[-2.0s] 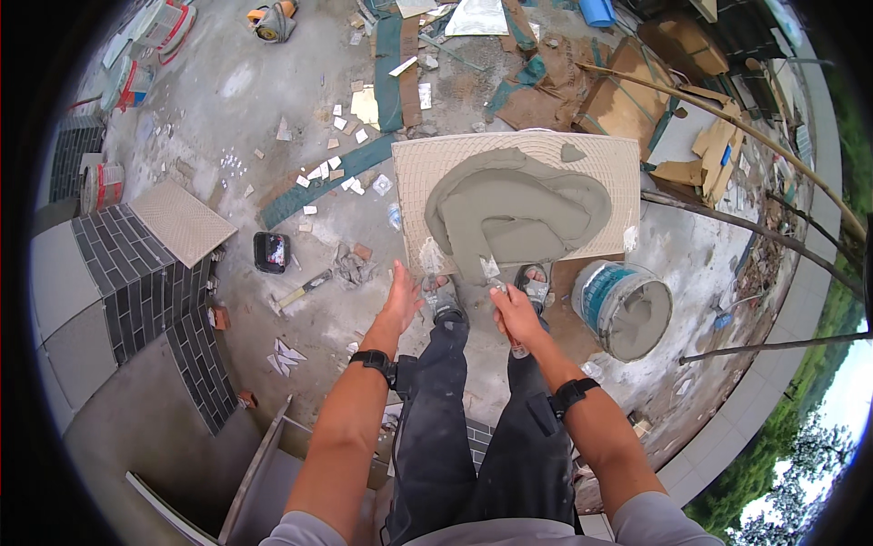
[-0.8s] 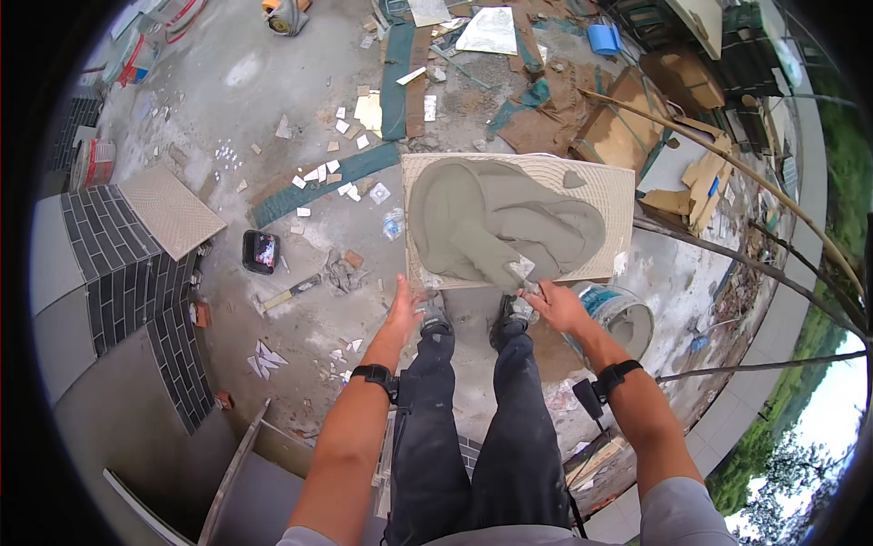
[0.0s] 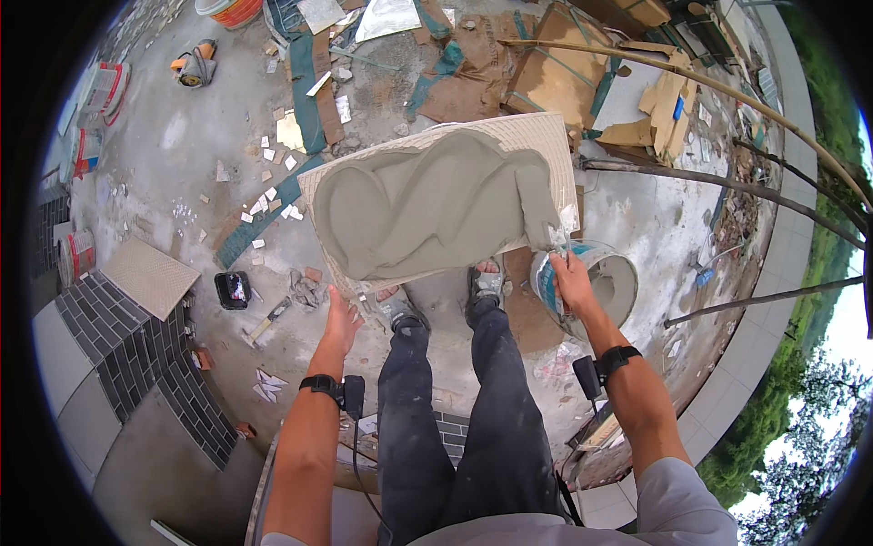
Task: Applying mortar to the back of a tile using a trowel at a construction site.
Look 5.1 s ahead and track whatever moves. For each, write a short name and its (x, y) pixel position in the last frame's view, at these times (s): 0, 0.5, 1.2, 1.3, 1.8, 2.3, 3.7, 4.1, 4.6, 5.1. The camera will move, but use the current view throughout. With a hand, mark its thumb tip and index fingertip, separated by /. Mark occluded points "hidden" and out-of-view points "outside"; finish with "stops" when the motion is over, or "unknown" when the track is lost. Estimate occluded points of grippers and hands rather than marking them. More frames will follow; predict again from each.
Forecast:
mortar trowel with red handle: (548, 227) (453, 294) (469, 276) (463, 270) (535, 264) (599, 229) (554, 188) (536, 137) (530, 150) (414, 165)
right hand: (554, 256)/(564, 261) (463, 337)/(471, 323) (489, 320)/(497, 306) (488, 311)/(495, 298) (546, 298)/(549, 288) (610, 257)/(613, 257) (580, 221)/(589, 212) (578, 147)/(577, 139) (552, 164)/(555, 177) (438, 174)/(444, 189)

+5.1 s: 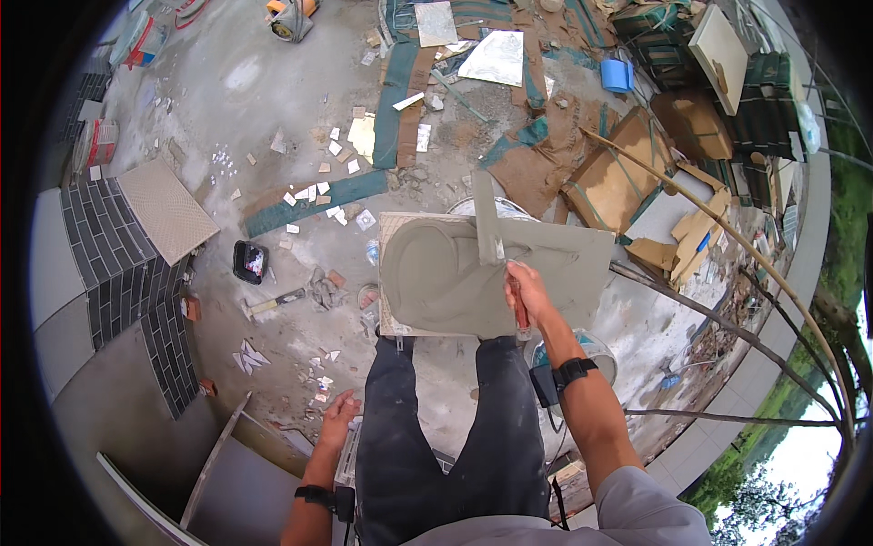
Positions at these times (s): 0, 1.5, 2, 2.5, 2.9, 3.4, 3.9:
mortar trowel with red handle: (492, 246) (402, 299) (440, 290) (442, 345) (430, 350) (414, 350) (435, 358)
left hand: (350, 399)/(352, 393) (331, 405)/(340, 402) (333, 404)/(341, 401) (349, 413)/(355, 408) (342, 433)/(345, 426) (337, 431)/(339, 427) (354, 412)/(354, 405)
right hand: (510, 264)/(509, 277) (418, 326)/(434, 318) (453, 316)/(461, 321) (452, 378)/(463, 372) (446, 380)/(461, 370) (421, 384)/(429, 375) (438, 389)/(445, 384)

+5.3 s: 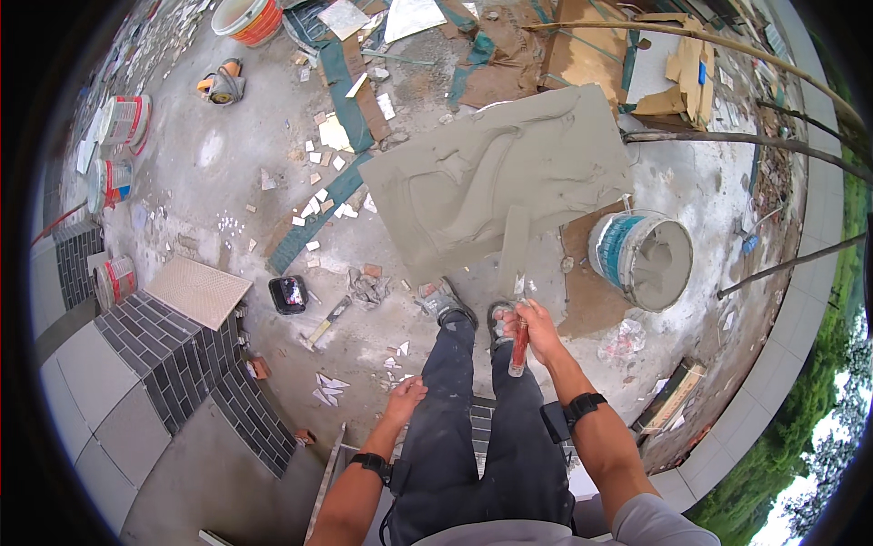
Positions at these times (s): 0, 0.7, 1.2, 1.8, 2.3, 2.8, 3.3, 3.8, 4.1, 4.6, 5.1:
mortar trowel with red handle: (514, 273) (464, 281) (417, 228) (462, 207) (484, 243) (546, 174) (617, 138) (630, 155) (646, 206) (675, 242) (660, 272)
left hand: (419, 381)/(422, 378) (409, 381)/(414, 380) (405, 381)/(410, 380) (400, 388)/(405, 386) (414, 369)/(418, 367) (483, 345)/(479, 344) (501, 338)/(493, 339) (523, 335)/(510, 332) (470, 166)/(504, 153) (432, 94)/(494, 38) (159, 283)/outside
right hand: (519, 304)/(516, 307) (476, 317)/(490, 313) (429, 246)/(433, 259) (472, 246)/(489, 240) (499, 275)/(511, 268) (555, 195)/(554, 205) (637, 160)/(637, 158) (649, 176)/(645, 179) (661, 223)/(662, 229) (687, 265)/(685, 271) (672, 295)/(669, 298)

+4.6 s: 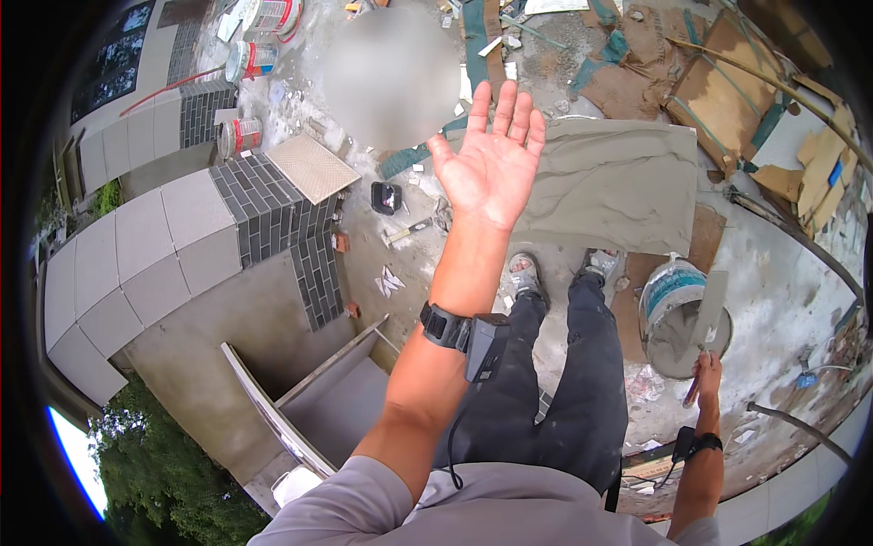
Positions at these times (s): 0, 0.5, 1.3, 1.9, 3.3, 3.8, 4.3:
mortar trowel with red handle: (708, 322) (672, 340) (616, 305) (618, 305) (636, 284) (650, 265) (616, 291)
left hand: (424, 132)/(490, 84) (242, 243)/(240, 173) (247, 256)/(234, 220) (460, 284)/(486, 277) (493, 402)/(500, 387) (499, 401)/(506, 385) (490, 396)/(494, 383)
right hand: (703, 351)/(701, 356) (668, 368)/(666, 369) (611, 337)/(617, 334) (608, 337)/(615, 336) (620, 308)/(624, 309) (634, 292)/(638, 290) (604, 323)/(608, 321)

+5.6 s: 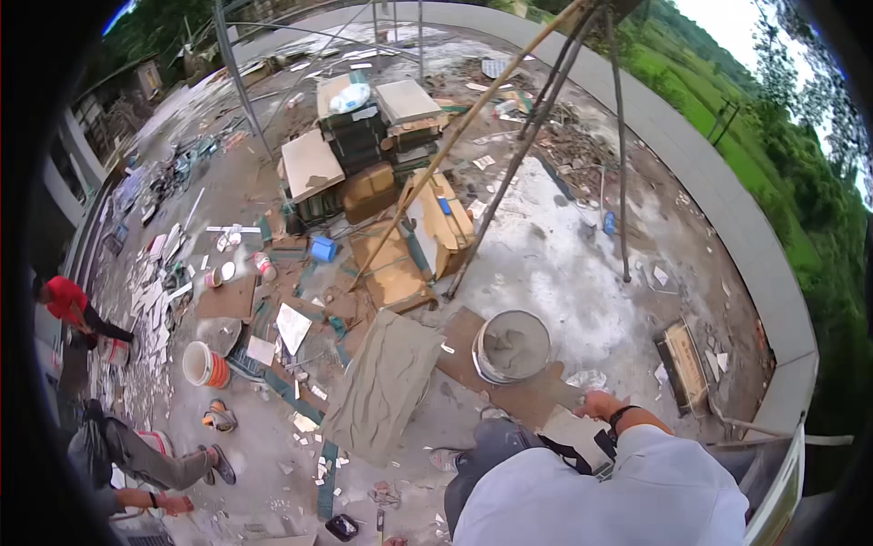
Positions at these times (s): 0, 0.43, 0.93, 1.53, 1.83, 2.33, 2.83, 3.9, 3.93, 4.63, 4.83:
mortar trowel with red handle: (566, 396) (593, 408) (585, 381) hidden hidden hidden (552, 374) (568, 379) (569, 379) hidden hidden
left hand: (385, 521)/(387, 522) (427, 526)/(430, 527) outside (453, 530)/(458, 537) (462, 528)/(466, 534) (464, 529)/(467, 538) (474, 533)/(480, 541) (466, 534)/(472, 540) (467, 535)/(472, 540) (597, 460)/(581, 438) (558, 423)/(563, 409)
right hand: (580, 416)/(593, 416) (600, 424)/(608, 425) (596, 395)/(605, 389) (576, 370)/(579, 370) (574, 372)/(576, 371) (579, 374)/(578, 372) (585, 380)/(581, 376) (593, 389)/(591, 382) (594, 389)/(591, 383) (541, 369)/(549, 367) (499, 365)/(505, 358)

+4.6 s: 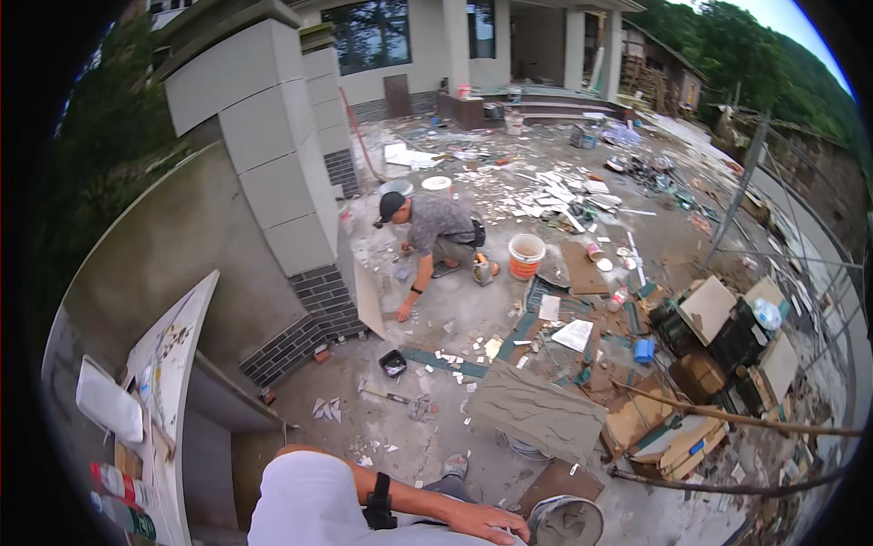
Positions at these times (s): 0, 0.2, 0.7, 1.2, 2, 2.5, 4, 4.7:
mortar trowel with red handle: hidden hidden hidden hidden hidden outside (559, 518) (548, 484)
left hand: outside/(526, 542) (545, 520)/(548, 530) (470, 502)/(469, 501) (354, 530)/(356, 532) outside (336, 525)/(335, 532) (423, 406)/(416, 409) (411, 398)/(405, 402)
right hand: (563, 527)/(563, 535) (567, 492)/(572, 497) (549, 463)/(558, 463) (479, 468)/(490, 466) (506, 491)/(520, 492) outside (545, 540)/(554, 544) (533, 501)/(546, 507)

